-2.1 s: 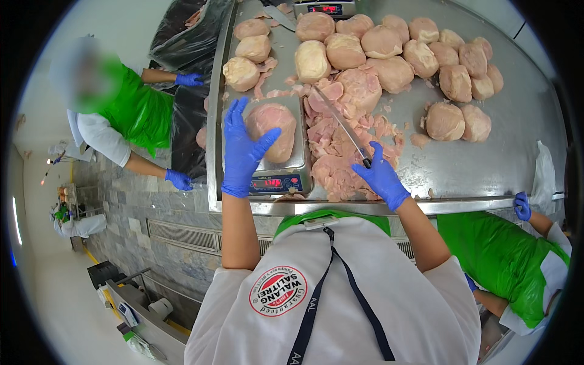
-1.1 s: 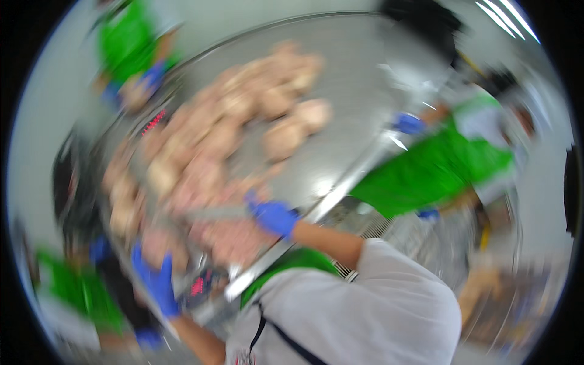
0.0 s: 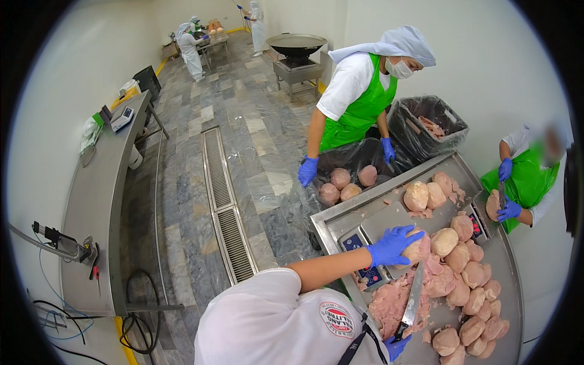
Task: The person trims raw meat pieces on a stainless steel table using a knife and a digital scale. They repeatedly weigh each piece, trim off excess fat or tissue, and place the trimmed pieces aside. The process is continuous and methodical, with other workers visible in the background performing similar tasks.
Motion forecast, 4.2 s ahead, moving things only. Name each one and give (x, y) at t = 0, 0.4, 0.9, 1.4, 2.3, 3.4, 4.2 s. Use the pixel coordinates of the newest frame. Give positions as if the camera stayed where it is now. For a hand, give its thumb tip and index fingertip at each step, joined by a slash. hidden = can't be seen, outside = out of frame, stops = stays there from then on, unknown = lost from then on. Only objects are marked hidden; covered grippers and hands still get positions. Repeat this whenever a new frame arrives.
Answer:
large kitchen knife with black handle: (412, 301) (411, 301) (414, 300) (437, 274) (437, 265) (420, 232) (428, 236)
rounded pink meat chunk: (413, 246) (409, 247) (414, 245) (404, 236) (402, 228) (407, 243) (411, 251)
left hand: (406, 262)/(422, 233) (393, 264)/(410, 234) (414, 257)/(423, 225) (409, 240)/(420, 215) (411, 222)/(412, 192) (402, 255)/(414, 230) (399, 263)/(420, 241)
right hand: (395, 336)/(414, 334) (394, 332)/(412, 335) (399, 328)/(423, 322) (414, 302)/(432, 294) (418, 296)/(430, 290) (400, 260)/(422, 256) (409, 268)/(423, 259)

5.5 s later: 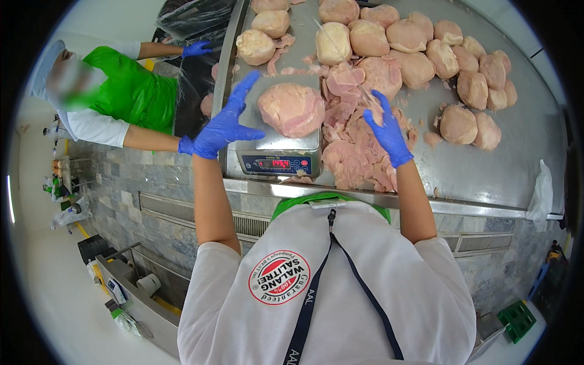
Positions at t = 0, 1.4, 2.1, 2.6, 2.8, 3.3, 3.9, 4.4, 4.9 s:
large kitchen knife with black handle: (356, 80) (408, 123) (408, 123) (408, 123) (385, 120) (455, 174) (486, 166) (445, 197) (473, 180)
rounded pink meat chunk: (291, 109) (176, 93) hidden hidden hidden hidden hidden hidden hidden
rounded meat chunk with pale fat: (458, 124) (465, 125) (432, 125) (368, 106) (305, 114) (275, 127) (268, 119) stops
pile of pink meat trimmings: (358, 139) (358, 139) (358, 139) (358, 139) (358, 139) (358, 139) (358, 139) (366, 134) (344, 92)
left hand: (262, 141)/(255, 76) (179, 101)/(187, 91) (436, 145)/(421, 110) (330, 84)/(367, 86) (260, 110)/(299, 100) (250, 132)/(278, 124) (267, 160)/(249, 140) (379, 155)/(388, 133) (367, 85)/(371, 71)
right hand: (361, 111)/(374, 91) (442, 85)/(454, 83) (452, 125)/(444, 116) (409, 148)/(431, 123) (396, 160)/(417, 135) (446, 163)/(458, 160) (461, 177)/(468, 175) (448, 182)/(464, 177) (448, 186)/(462, 185)

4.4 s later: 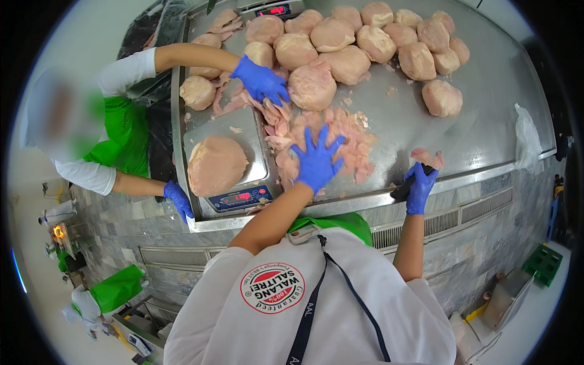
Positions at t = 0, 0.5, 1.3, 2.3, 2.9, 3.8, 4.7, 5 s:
large kitchen knife with black handle: (412, 182) (438, 154) (442, 153) (434, 160) (327, 129) (274, 135) (229, 168) (210, 151)
rounded meat chunk with pale fat: (217, 166) (217, 166) (217, 166) (217, 166) (224, 163) (230, 162) (233, 169) (237, 158)
pile of pink meat trimmings: (321, 144) (292, 109) (287, 117) (269, 88) stops
left hand: (339, 161)/(340, 136) (309, 96)/(309, 81) (297, 179)/(307, 178) (329, 99)/(335, 74) (215, 161)/(201, 149) (239, 175)/(210, 144) (228, 171)/(209, 147) (232, 162)/(216, 137)
right hand: (417, 165)/(433, 154) (417, 169)/(433, 162) (417, 170)/(434, 163) (421, 163)/(436, 153) (350, 161)/(349, 129) (317, 167)/(310, 138) (275, 184)/(278, 156) (257, 166)/(261, 136)

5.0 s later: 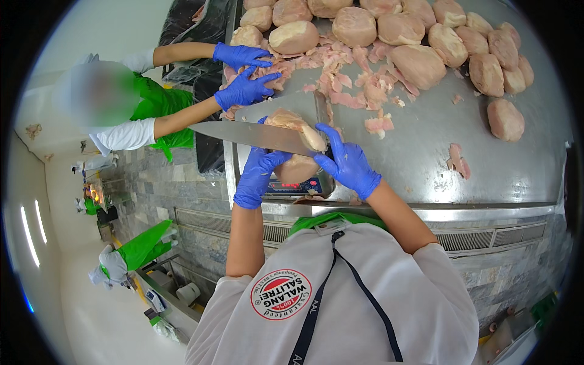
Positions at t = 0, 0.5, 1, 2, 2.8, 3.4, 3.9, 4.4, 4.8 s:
large kitchen knife with black handle: (266, 137) (272, 136) (338, 142) (255, 133) (365, 85) (316, 79) (298, 97) (284, 159) (296, 151)
rounded meat chunk with pale fat: (294, 146) (294, 144) (305, 147) (286, 144) (287, 154) (285, 155) (279, 145) (287, 131) (288, 132)
left hand: (288, 151)/(273, 120) (290, 157)/(279, 116) (312, 151)/(275, 114) (273, 140)/(270, 117) (270, 167)/(257, 147) (283, 174)/(248, 136) (282, 163)/(251, 134) (281, 152)/(259, 120) (274, 146)/(271, 115)
right hand: (314, 158)/(321, 126) (322, 150)/(326, 117) (340, 149)/(347, 124) (301, 149)/(307, 118) (373, 131)/(389, 100) (311, 134)/(319, 98) (317, 148)/(319, 107) (329, 174)/(336, 133) (332, 161)/(339, 118)

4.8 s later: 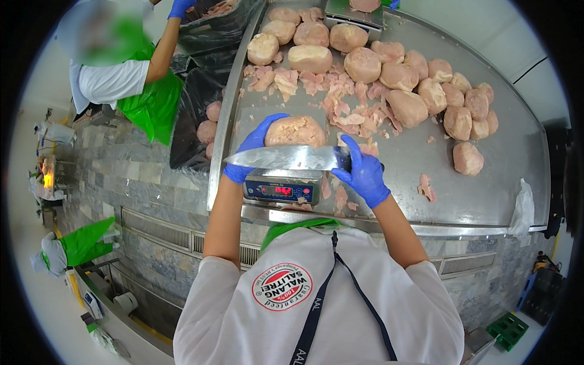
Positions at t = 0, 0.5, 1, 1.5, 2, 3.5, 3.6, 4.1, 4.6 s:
large kitchen knife with black handle: (299, 158) (282, 162) (269, 166) (261, 151) (269, 151) (282, 154) (273, 144) (276, 117) (296, 138)
rounded meat chunk with pale fat: (295, 139) (301, 155) (293, 151) (296, 152) (299, 147) (302, 143) (301, 143) (300, 158) (303, 148)
left hand: (288, 147)/(287, 119) (292, 154)/(302, 132) (278, 149)/(298, 122) (283, 134)/(291, 115) (297, 165)/(284, 128) (307, 161)/(287, 122) (309, 162)/(288, 123) (304, 168)/(290, 125) (293, 166)/(294, 124)
right hand: (331, 172)/(346, 135) (330, 168)/(336, 128) (315, 169)/(312, 124) (314, 163)/(307, 123) (316, 174)/(319, 132) (319, 179)/(334, 143) (311, 170)/(327, 134) (315, 157)/(329, 125) (326, 160)/(327, 125)

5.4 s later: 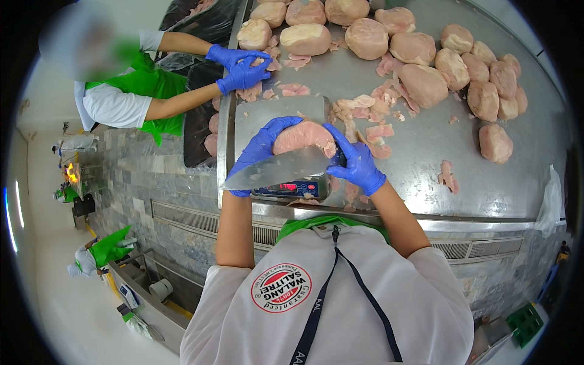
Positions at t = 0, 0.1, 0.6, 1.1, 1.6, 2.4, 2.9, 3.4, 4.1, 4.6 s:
large kitchen knife with black handle: (290, 167) (281, 168) (299, 181) (272, 174) (365, 84) (344, 87) (308, 112) (300, 152) (297, 128) (344, 150)
rounded meat chunk with pale fat: (303, 144) (301, 143) (299, 155) (288, 144) (297, 151) (293, 152) (283, 156) (286, 153) stops
left hand: (297, 157)/(297, 122) (296, 156)/(298, 122) (301, 172)/(310, 141) (284, 161)/(285, 119) (255, 156)/(233, 123) (274, 145)/(269, 128) (296, 161)/(260, 129) (299, 160)/(264, 130) (299, 163)/(266, 129) (297, 165)/(267, 125)
right hand: (325, 175)/(329, 125) (322, 175)/(325, 124) (335, 179)/(328, 134) (322, 174)/(306, 132) (360, 117)/(355, 106) (322, 139)/(333, 103) (344, 152)/(343, 114) (364, 188)/(323, 163) (337, 171)/(317, 138) (375, 188)/(351, 157)

